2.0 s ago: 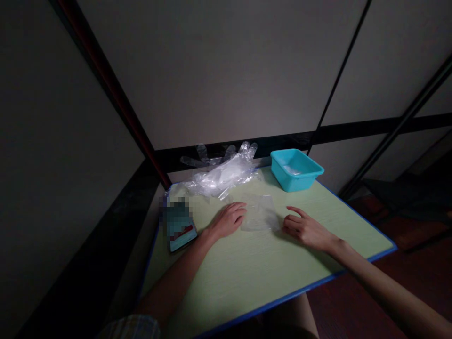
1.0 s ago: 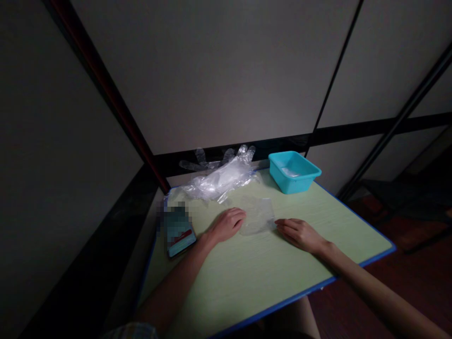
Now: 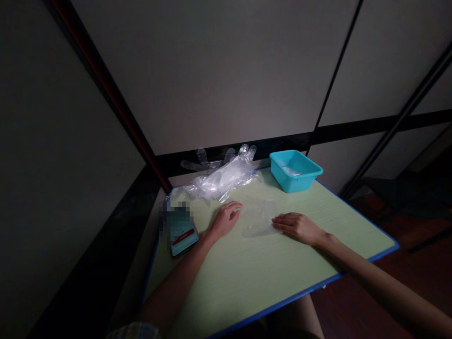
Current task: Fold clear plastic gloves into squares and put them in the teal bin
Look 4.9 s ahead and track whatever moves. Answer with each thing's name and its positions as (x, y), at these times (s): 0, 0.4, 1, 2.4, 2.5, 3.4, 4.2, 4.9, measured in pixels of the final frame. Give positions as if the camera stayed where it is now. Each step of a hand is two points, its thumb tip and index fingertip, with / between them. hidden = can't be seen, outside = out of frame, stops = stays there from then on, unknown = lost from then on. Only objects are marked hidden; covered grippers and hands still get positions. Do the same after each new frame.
clear plastic glove: (258, 218) (263, 227) (263, 216) stops
left hand: (239, 212)/(245, 209) (245, 213)/(246, 210) (247, 211)/(247, 209) (245, 211)/(244, 204) (246, 214)/(245, 204) (274, 227)/(279, 214) (283, 236)/(284, 217) (283, 238)/(281, 214)
right hand: (281, 230)/(272, 226) (290, 241)/(279, 235) (281, 215)/(287, 225) (285, 209)/(278, 208) (285, 209)/(278, 208) (289, 210)/(281, 211) (287, 211)/(276, 213) (288, 210)/(281, 211)

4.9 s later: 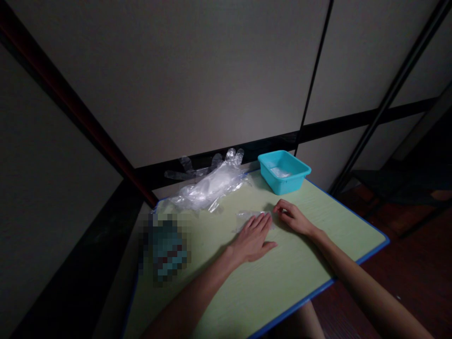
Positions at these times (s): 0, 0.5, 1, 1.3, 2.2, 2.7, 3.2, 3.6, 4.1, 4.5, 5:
right hand: (279, 215)/(273, 216) (278, 213)/(274, 214) (276, 213)/(273, 215) (275, 213)/(271, 214) (275, 212)/(270, 212) (275, 214)/(271, 215) (281, 214)/(273, 212) (280, 218)/(267, 211) (278, 219)/(267, 210) (267, 240)/(261, 212) (266, 239)/(260, 214)

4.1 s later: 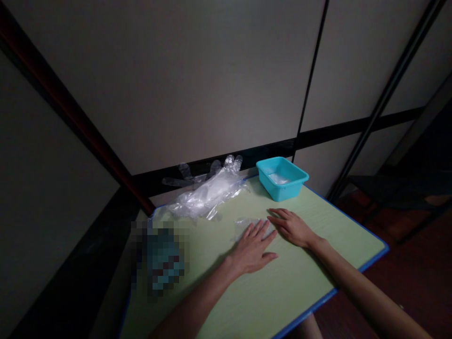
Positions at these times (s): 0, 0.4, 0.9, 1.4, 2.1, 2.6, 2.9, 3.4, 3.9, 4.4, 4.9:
clear plastic glove: (254, 228) (252, 229) (253, 229) (253, 229) (252, 228) (252, 228) (252, 228) (252, 228) (252, 229) (254, 240) (251, 238)
left hand: (278, 257)/(277, 233) (278, 257)/(276, 233) (272, 250)/(262, 223) (245, 244)/(237, 222) (242, 244)/(234, 220) (242, 244)/(235, 220) (240, 242)/(235, 220) (238, 240)/(234, 220) (232, 232)/(228, 216) (244, 247)/(250, 233) (261, 280)/(269, 247)
right hand: (278, 227)/(266, 217) (267, 248)/(260, 219) (266, 248)/(259, 222) (265, 248)/(259, 222) (275, 216)/(268, 218) (277, 218)/(269, 220) (277, 219)/(269, 220) (278, 220)/(270, 220) (279, 225)/(271, 227) (282, 250)/(274, 254) (280, 259)/(270, 254)

